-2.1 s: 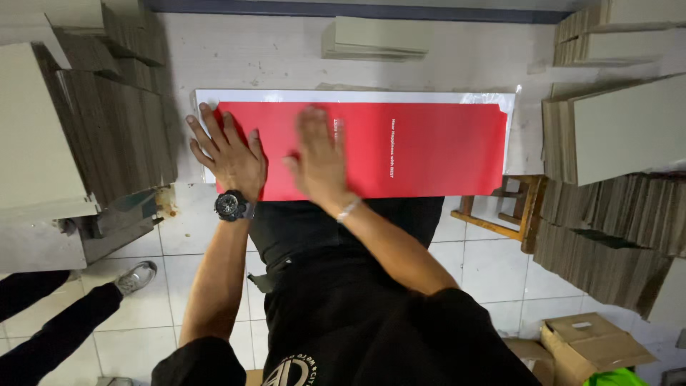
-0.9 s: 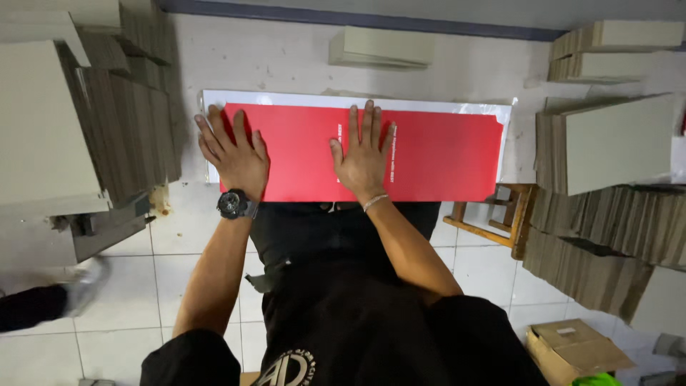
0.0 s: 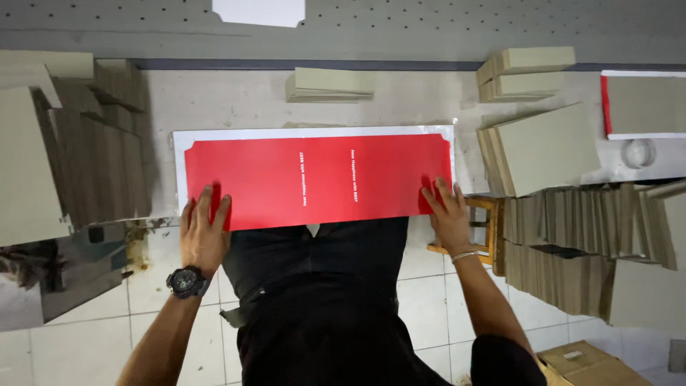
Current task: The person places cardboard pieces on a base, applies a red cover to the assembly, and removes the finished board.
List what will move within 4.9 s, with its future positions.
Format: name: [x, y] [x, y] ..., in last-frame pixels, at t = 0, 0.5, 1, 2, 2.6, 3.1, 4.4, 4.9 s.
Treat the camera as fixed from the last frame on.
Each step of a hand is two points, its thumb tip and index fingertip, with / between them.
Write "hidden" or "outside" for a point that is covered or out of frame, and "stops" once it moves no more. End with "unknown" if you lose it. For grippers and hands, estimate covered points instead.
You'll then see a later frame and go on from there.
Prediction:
red printed cover with cardboard backing: [324, 179] [350, 144] outside outside outside outside hidden hidden
narrow grey cardboard strip: hidden hidden hidden [344, 47] [317, 181] stops
narrow grey cardboard strip: hidden hidden hidden hidden hidden [330, 79] [341, 188] [339, 188]
left hand: [229, 221]/[227, 196] [189, 152]/[186, 133] outside [332, 76]/[326, 65] [312, 187]/[311, 190] [330, 211]/[312, 170] [331, 205]/[319, 156] [328, 199]/[319, 148]
right hand: [432, 202]/[422, 189] [510, 138]/[518, 129] unknown

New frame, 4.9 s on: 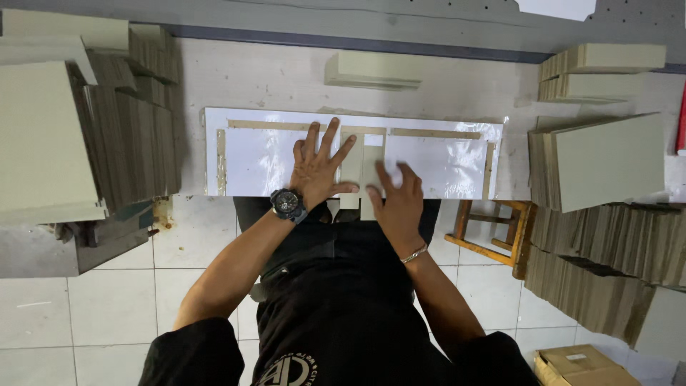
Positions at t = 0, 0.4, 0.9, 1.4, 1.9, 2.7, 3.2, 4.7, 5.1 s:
narrow grey cardboard strip: [371, 181] [373, 169] [380, 164] stops
grey cardboard panel: hidden hidden hidden [657, 171] outside [278, 168] [284, 167] [297, 158] [333, 137]
grey cardboard panel: hidden hidden hidden [616, 182] [651, 215] [443, 180] [438, 171] [445, 169] [445, 169]
left hand: [358, 190]/[355, 136] [358, 187]/[355, 136] [484, 187]/[508, 138] [583, 142]/[620, 120] [651, 176]/[665, 133] [244, 197]/[244, 200] [252, 193]/[247, 194] [261, 166]/[235, 172] [356, 144]/[338, 124]
right hand: [369, 185]/[379, 162] [364, 170]/[374, 140] [530, 187]/[586, 167] [618, 215]/[616, 201] outside [422, 208]/[406, 197] [419, 199]/[402, 184] [613, 93]/[684, 70] outside

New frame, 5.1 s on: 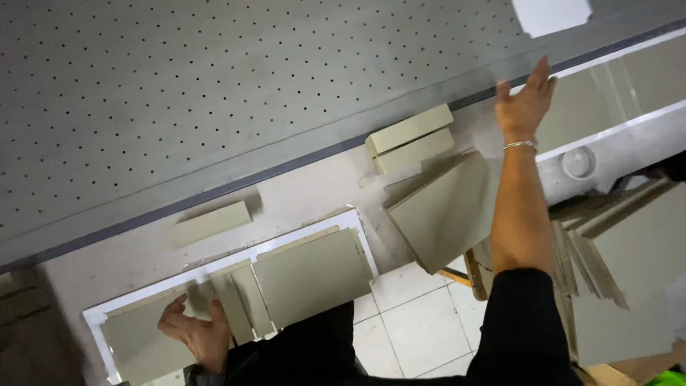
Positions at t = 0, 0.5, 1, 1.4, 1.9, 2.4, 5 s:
grey cardboard panel: [155, 335] [155, 335] [159, 358] [168, 342] [175, 331] [175, 331] hidden
grey cardboard panel: [313, 277] [313, 277] [318, 282] [311, 285] [298, 290] [298, 290] hidden
left hand: [212, 304]/[183, 299] [195, 304]/[172, 295] [209, 316]/[195, 302] [218, 309]/[205, 290] [218, 306]/[204, 289] [214, 308]/[198, 293] [121, 341]/[95, 337]
right hand: [501, 81]/[545, 58] [431, 220]/[457, 190] [275, 306]/[270, 281] [270, 302]/[266, 279] stops

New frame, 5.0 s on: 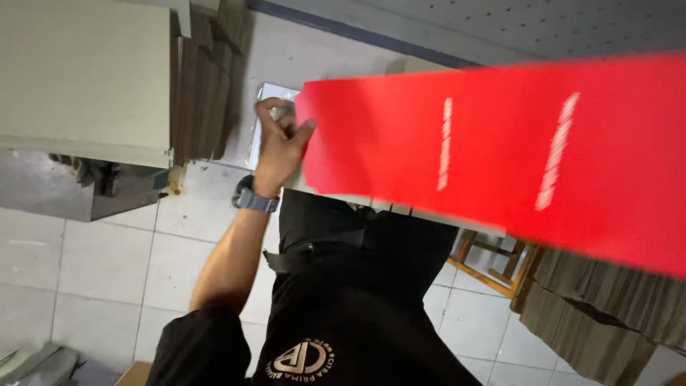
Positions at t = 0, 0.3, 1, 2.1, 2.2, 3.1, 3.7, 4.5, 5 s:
red printed cover sheet: [498, 150] [412, 193] [405, 185] [398, 178] [398, 179] [399, 176] [399, 176] [406, 178] [462, 169]
left hand: [312, 123]/[289, 104] [273, 137]/[284, 118] [274, 136]/[283, 113] [273, 135]/[280, 113] [277, 133]/[281, 113] [304, 131]/[286, 109] [302, 132]/[303, 106] [303, 186]/[324, 162] [278, 126]/[282, 116]

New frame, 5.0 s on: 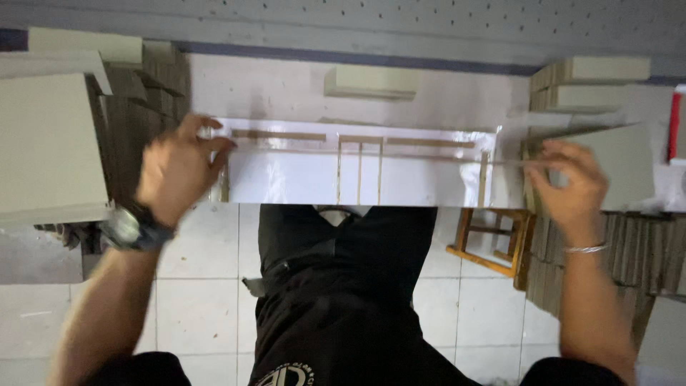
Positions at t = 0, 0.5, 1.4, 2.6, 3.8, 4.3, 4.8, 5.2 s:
red printed cover sheet: [370, 155] [603, 26] stops
narrow grey cardboard strip: hidden hidden [382, 71] [352, 174] [351, 162] stops
narrow grey cardboard strip: hidden hidden [465, 71] [375, 175] stops
grey cardboard panel: hidden hidden hidden hidden hidden [617, 136] outside [428, 119]
grey cardboard panel: hidden hidden hidden hidden [627, 156] [623, 176] outside [581, 172]
right hand: [532, 165]/[538, 157] outside [457, 103]/[456, 98] [372, 183]/[381, 161] [533, 179]/[587, 158] [599, 214]/[601, 192] [685, 232]/outside [580, 208]/[583, 198]

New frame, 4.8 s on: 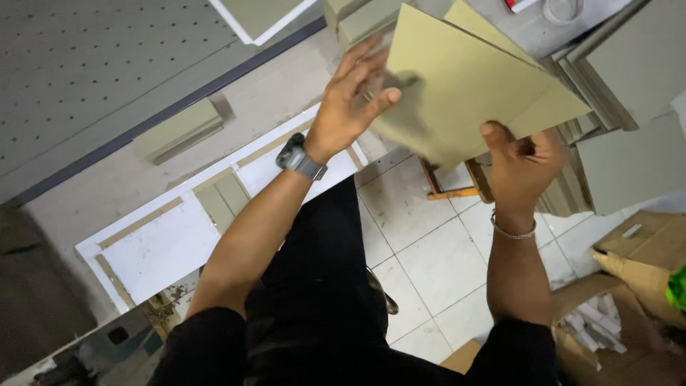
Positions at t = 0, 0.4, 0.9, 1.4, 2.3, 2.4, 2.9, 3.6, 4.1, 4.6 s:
grey cardboard panel: [488, 54] [227, 156] [158, 270] [167, 259] [179, 250] [181, 250] [154, 262] [169, 253] [178, 251] [178, 251]
grey cardboard panel: [472, 91] [368, 125] [284, 191] [278, 187] [275, 186] [275, 186] [282, 185] [286, 179] [278, 184] [278, 184]
left hand: [395, 94]/[387, 53] [192, 196]/[193, 191] [168, 309]/[164, 320] [176, 296]/[172, 303] [189, 284]/[190, 285] [191, 283]/[193, 283] [167, 296]/[155, 300] [191, 217]/[162, 201] [191, 214]/[164, 196] [179, 218]/[139, 206]
right hand: [485, 122]/[502, 131] [395, 153]/[395, 141] [290, 217]/[269, 219] [290, 211]/[261, 212] [203, 237]/[183, 215] [203, 236]/[184, 214] [258, 198]/[250, 172] [263, 193]/[253, 164] [254, 195]/[251, 163] [70, 169]/[34, 125]

